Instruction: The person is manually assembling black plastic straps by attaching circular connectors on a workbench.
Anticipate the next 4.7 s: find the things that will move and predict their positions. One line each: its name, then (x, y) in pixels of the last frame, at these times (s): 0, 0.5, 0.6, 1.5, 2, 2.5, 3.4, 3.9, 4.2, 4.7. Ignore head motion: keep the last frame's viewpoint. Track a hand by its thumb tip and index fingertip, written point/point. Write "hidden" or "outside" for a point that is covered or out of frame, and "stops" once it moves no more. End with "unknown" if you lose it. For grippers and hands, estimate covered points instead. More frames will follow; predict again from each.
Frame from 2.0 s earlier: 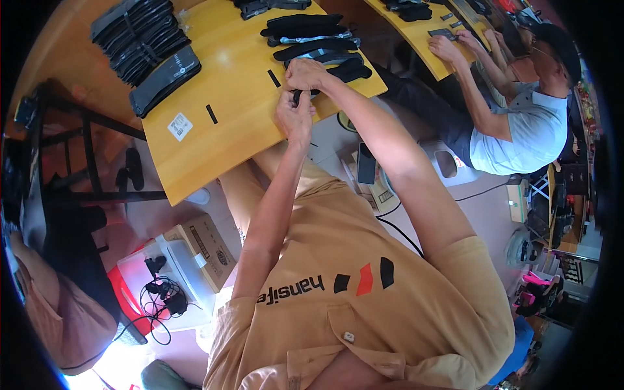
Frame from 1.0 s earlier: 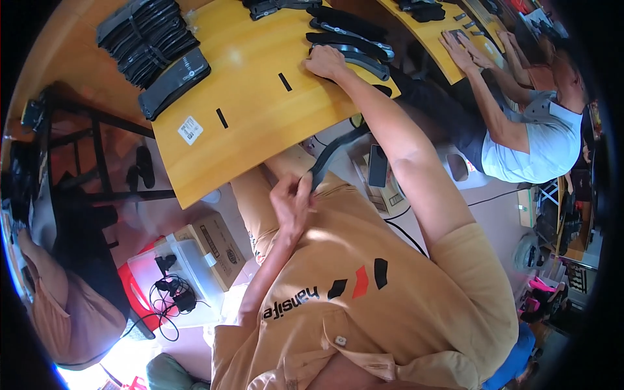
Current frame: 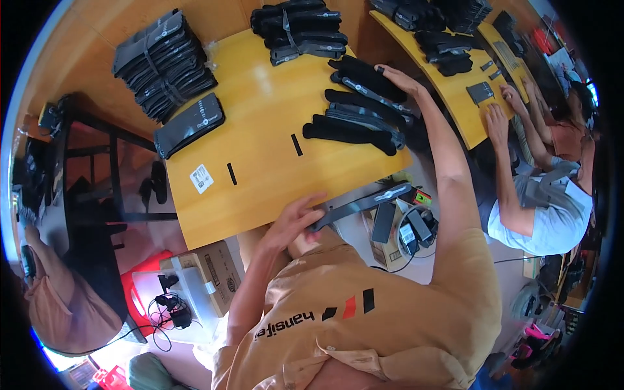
bundle of black straps: (359, 205) (393, 144) (393, 140) (375, 156) (384, 200) (298, 205) (245, 232) (235, 243) (239, 246) (241, 238)
loose pile of black strap bundles: (363, 109) (358, 101) (358, 97) (347, 105) (344, 98) stops
left hand: (320, 211)/(324, 198) (376, 149)/(360, 136) (376, 141)/(362, 130) (360, 161)/(364, 171) (357, 208)/(361, 213) (267, 236)/(276, 229) (219, 222)/(234, 215) (219, 232)/(226, 227) (223, 233)/(232, 227) (221, 225)/(236, 218)
right hand: (378, 68)/(377, 64) (362, 73)/(354, 61) (358, 71)/(347, 60) (393, 118)/(388, 93) (379, 129)/(365, 88) (340, 180)/(326, 156) (276, 237)/(270, 227) (389, 125)/(384, 119) (390, 111)/(386, 104) (312, 234)/(287, 211)

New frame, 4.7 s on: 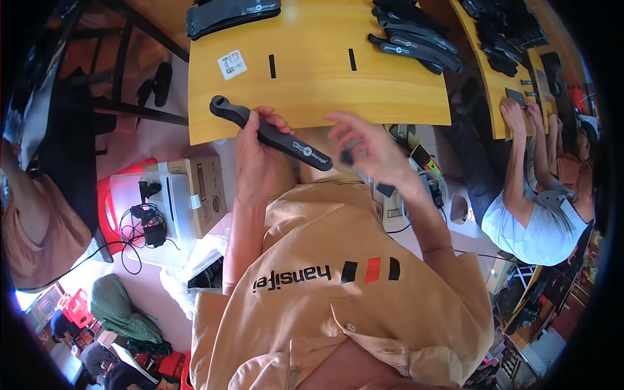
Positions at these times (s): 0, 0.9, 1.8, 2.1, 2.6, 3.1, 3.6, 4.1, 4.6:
bundle of black straps: (271, 135) (274, 104) (282, 93) (287, 90) (287, 95) (293, 101) (294, 102) (308, 101) (307, 100)
left hand: (252, 113)/(271, 110) (310, 135)/(308, 119) (325, 137)/(319, 122) (329, 134)/(323, 126) (336, 139)/(326, 116) (337, 145)/(329, 124) (335, 151)/(332, 127) (342, 157)/(341, 132) (341, 158)/(340, 135)
right hand: (354, 152)/(334, 117) (347, 150)/(332, 139) (351, 151)/(342, 138) (343, 151)/(339, 136) (349, 148)/(343, 133) (349, 151)/(346, 139) (358, 155)/(354, 149) (357, 160)/(353, 153) (351, 166)/(356, 157)

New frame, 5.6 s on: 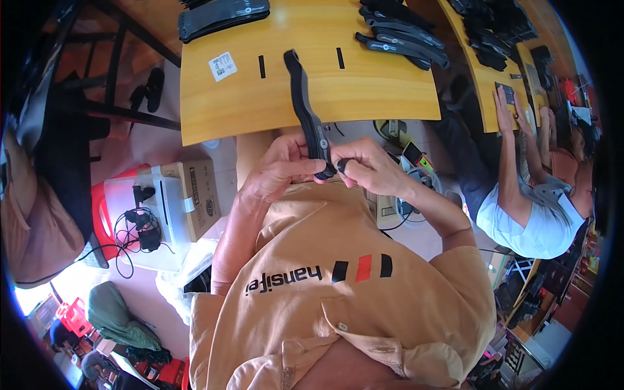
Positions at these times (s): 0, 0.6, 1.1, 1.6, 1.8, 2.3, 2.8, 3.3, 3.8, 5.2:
bundle of black straps: (305, 115) (308, 125) (306, 132) (327, 150) (326, 139) (311, 122) (322, 118) (290, 149) (224, 100) (213, 99)
single black strap: hidden hidden (339, 154) (331, 185) (334, 180) (335, 136) (346, 106) (365, 92) (386, 77) (297, 75)
left hand: (323, 163)/(330, 146) (315, 176)/(323, 156) (310, 193)/(322, 170) (313, 149)/(327, 152) (315, 152)/(328, 147) (320, 142)/(323, 126) (328, 147)/(334, 132) (283, 192)/(294, 176) (235, 107)/(223, 104) (256, 80)/(255, 81)
right hand: (342, 168)/(338, 179) (332, 181)/(335, 187) (362, 145)/(376, 158) (351, 185)/(362, 181) (356, 179)/(366, 180) (341, 127)/(336, 132) (365, 78)/(357, 77) outside (455, 66)/(442, 59) (355, 74)/(346, 66)

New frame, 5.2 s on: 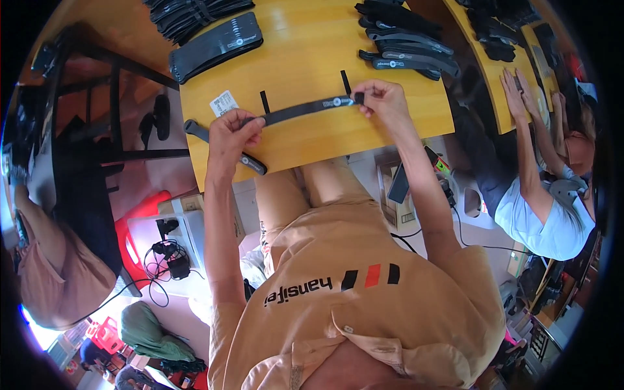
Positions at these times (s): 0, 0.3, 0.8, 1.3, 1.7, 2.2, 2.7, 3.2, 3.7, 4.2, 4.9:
single black strap: (302, 109) (304, 88) (304, 81) stops
left hand: (261, 121)/(260, 120) (255, 97)/(257, 97) (258, 90)/(259, 92) (255, 91)/(252, 94) (255, 91)/(251, 93) (255, 89)/(250, 92) (256, 90)/(250, 91) (253, 89)/(244, 85) (272, 100)/(258, 78) (290, 114)/(272, 83) (267, 113)/(248, 86)
right hand: (362, 99)/(352, 91) (356, 78)/(348, 72) (354, 71)/(350, 64) (351, 73)/(347, 66) (350, 73)/(346, 68) (350, 75)/(346, 71) (353, 75)/(346, 69) (351, 72)/(344, 68) (333, 100)/(331, 78) (324, 103)/(334, 75) (358, 105)/(358, 85)

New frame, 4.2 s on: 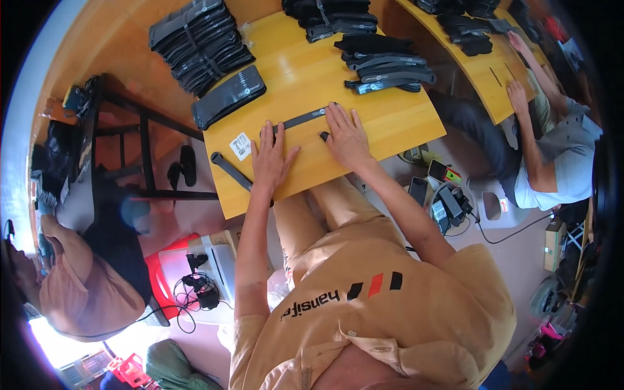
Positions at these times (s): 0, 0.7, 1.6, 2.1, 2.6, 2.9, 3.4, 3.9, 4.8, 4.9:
left hand: (297, 148)/(279, 123) (277, 149)/(259, 128) (361, 146)/(347, 123) (366, 148)/(348, 124) (369, 143)/(345, 117) (368, 145)/(346, 118) (367, 144)/(345, 117) (331, 135)/(311, 110) (326, 137)/(306, 112) (308, 140)/(283, 119)
right hand: (325, 135)/(328, 109) (354, 131)/(349, 113) (341, 104)/(342, 102) (343, 103)/(342, 100) (342, 93)/(342, 92) (344, 98)/(344, 99) (344, 98)/(342, 98) (344, 101)/(342, 100) (338, 126)/(334, 107) (338, 127)/(334, 108)

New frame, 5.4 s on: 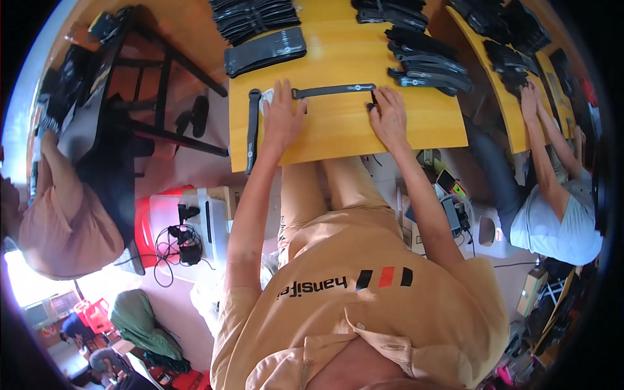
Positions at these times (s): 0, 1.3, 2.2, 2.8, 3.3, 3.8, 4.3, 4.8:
bundle of black straps: (253, 131) (276, 138) (272, 133) (275, 130) (282, 121) (284, 122) (277, 120) (279, 127)
left hand: (302, 103)/(281, 84) (292, 146)/(297, 144) (317, 152)/(314, 143) (318, 148)/(319, 139) (326, 151)/(327, 147) (328, 151)/(330, 146) (332, 160)/(324, 140) (331, 168)/(325, 144)
right hand: (375, 106)/(376, 89) (317, 174)/(310, 154) (330, 162)/(326, 148) (347, 155)/(334, 146) (355, 160)/(342, 154) (353, 158)/(342, 150) (344, 160)/(340, 153) (340, 170)/(336, 159)

